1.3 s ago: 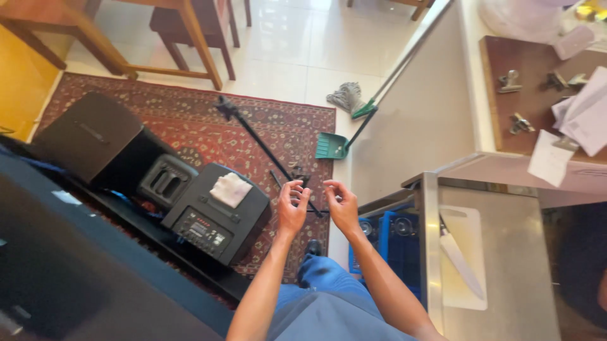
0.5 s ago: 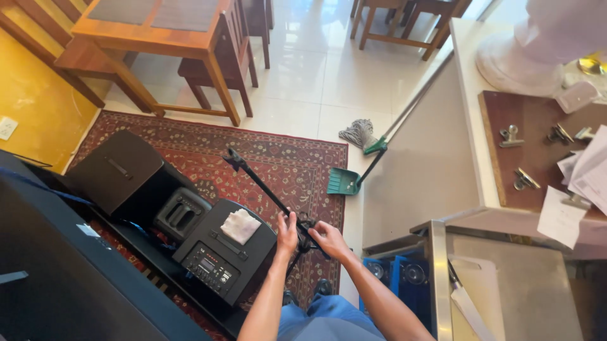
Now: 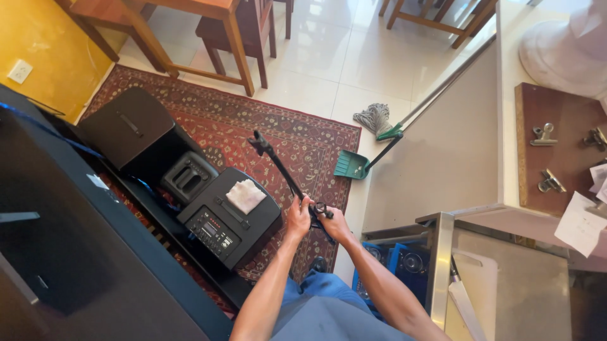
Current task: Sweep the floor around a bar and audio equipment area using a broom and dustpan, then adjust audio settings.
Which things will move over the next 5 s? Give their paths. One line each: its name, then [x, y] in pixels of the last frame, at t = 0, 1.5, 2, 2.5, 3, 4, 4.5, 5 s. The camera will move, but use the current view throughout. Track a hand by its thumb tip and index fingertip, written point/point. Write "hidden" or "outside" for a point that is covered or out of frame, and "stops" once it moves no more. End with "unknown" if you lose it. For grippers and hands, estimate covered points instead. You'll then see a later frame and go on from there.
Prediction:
black microphone boom stand: [311, 212] outside outside outside outside outside outside outside
left hand: [307, 196]/[308, 197] outside/[290, 338] outside outside outside outside outside outside
right hand: [317, 210]/[318, 213] [300, 340]/outside outside outside outside outside outside outside

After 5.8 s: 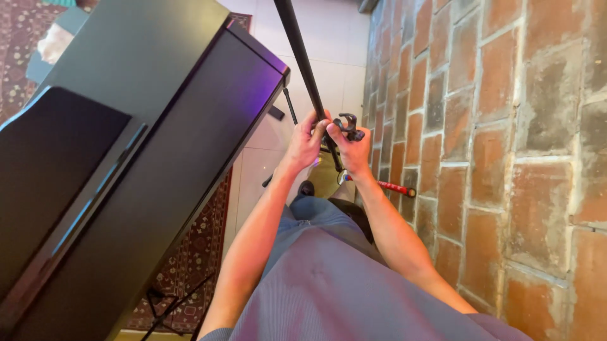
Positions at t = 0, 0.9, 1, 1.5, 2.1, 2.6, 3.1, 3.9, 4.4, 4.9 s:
black microphone boom stand: [325, 131] [221, 228] [208, 239] [188, 302] [187, 339] [191, 334] outside outside outside outside
left hand: [327, 120]/[329, 118] [198, 247]/[199, 240] [188, 262]/[186, 256] [174, 330]/[167, 331] outside outside outside outside outside [149, 290]/[125, 295]
right hand: [331, 125]/[340, 142] [200, 249]/[210, 248] [191, 262]/[196, 259] [179, 325]/[186, 314] outside outside outside outside outside [131, 301]/[108, 284]

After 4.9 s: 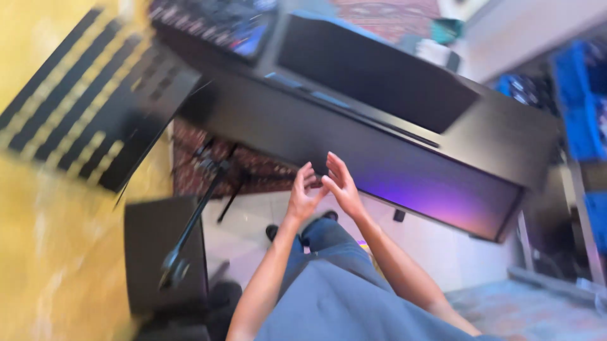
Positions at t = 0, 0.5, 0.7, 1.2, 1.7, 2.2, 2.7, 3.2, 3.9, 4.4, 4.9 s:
grass broom with red handle: [366, 293] [366, 293] [366, 293] [366, 293] [366, 293] [366, 293] [366, 291] [387, 290] [449, 252] [456, 202] [426, 201]
left hand: [329, 188]/[310, 164] [431, 216]/[431, 195] [446, 236]/[451, 223] [428, 297]/[431, 293] outside outside [391, 327]/[390, 321] [427, 313]/[415, 304] [486, 276]/[467, 266] [506, 254]/[488, 243] [484, 237]/[470, 234]
right hand: [325, 179]/[331, 155] [439, 215]/[445, 203] [450, 236]/[458, 228] [422, 300]/[427, 302] outside outside [399, 335]/[395, 327] [417, 309]/[415, 306] [475, 277]/[470, 275] [507, 259]/[501, 252] [474, 239]/[469, 232]

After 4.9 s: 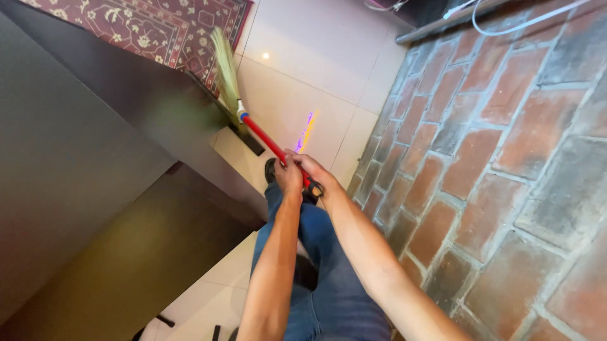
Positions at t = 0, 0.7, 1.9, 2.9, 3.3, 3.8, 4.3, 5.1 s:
grass broom with red handle: [246, 118] [328, 97] [306, 96] [327, 55] [345, 32] [318, 96] [348, 44] [382, 77]
left hand: [287, 155]/[280, 156] [380, 144]/[371, 139] [360, 149]/[345, 143] [348, 133]/[341, 117] [353, 92]/[347, 81] [337, 138]/[334, 131] [358, 113]/[353, 98] [370, 162]/[365, 136]
right hand: [289, 156]/[280, 151] [376, 147]/[366, 143] [370, 151]/[356, 145] [348, 137]/[337, 131] [354, 93]/[346, 95] [330, 145]/[325, 150] [356, 118]/[346, 115] [368, 158]/[361, 155]

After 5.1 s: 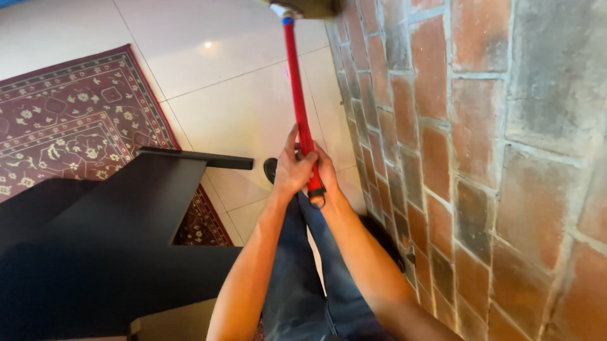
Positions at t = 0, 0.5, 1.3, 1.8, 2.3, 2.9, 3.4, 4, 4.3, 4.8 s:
grass broom with red handle: [288, 24] [291, 37] outside outside outside [267, 31] [309, 39] [274, 65] [312, 61] [260, 60]
left hand: [314, 155]/[297, 125] [338, 155]/[311, 132] [328, 84]/[315, 84] [207, 14]/outside [222, 43]/[220, 28] [205, 69]/[207, 57] [213, 82]/[224, 59] [207, 90]/[220, 78] [216, 96]/[233, 76] [198, 94]/[207, 79]
right hand: [316, 142]/[304, 148] [334, 132]/[320, 138] [315, 83]/[307, 87] [215, 21]/[176, 14] [222, 49]/[216, 37] [197, 79]/[198, 67] [205, 92]/[200, 76] [202, 96]/[190, 90] [211, 100]/[208, 84] [209, 96]/[196, 84]

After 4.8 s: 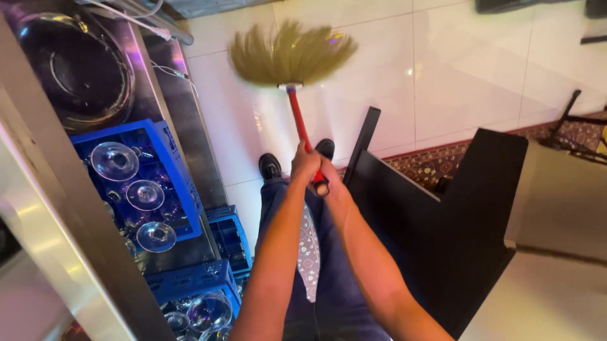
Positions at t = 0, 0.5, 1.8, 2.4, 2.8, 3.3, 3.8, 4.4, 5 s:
grass broom with red handle: [291, 93] [287, 87] [270, 297] outside outside outside outside outside outside
left hand: [313, 149]/[302, 139] [317, 170]/[302, 157] [308, 314]/[308, 295] outside outside outside outside outside outside
right hand: [316, 142]/[307, 149] [321, 169]/[309, 171] [314, 316]/[313, 323] outside outside outside outside outside outside

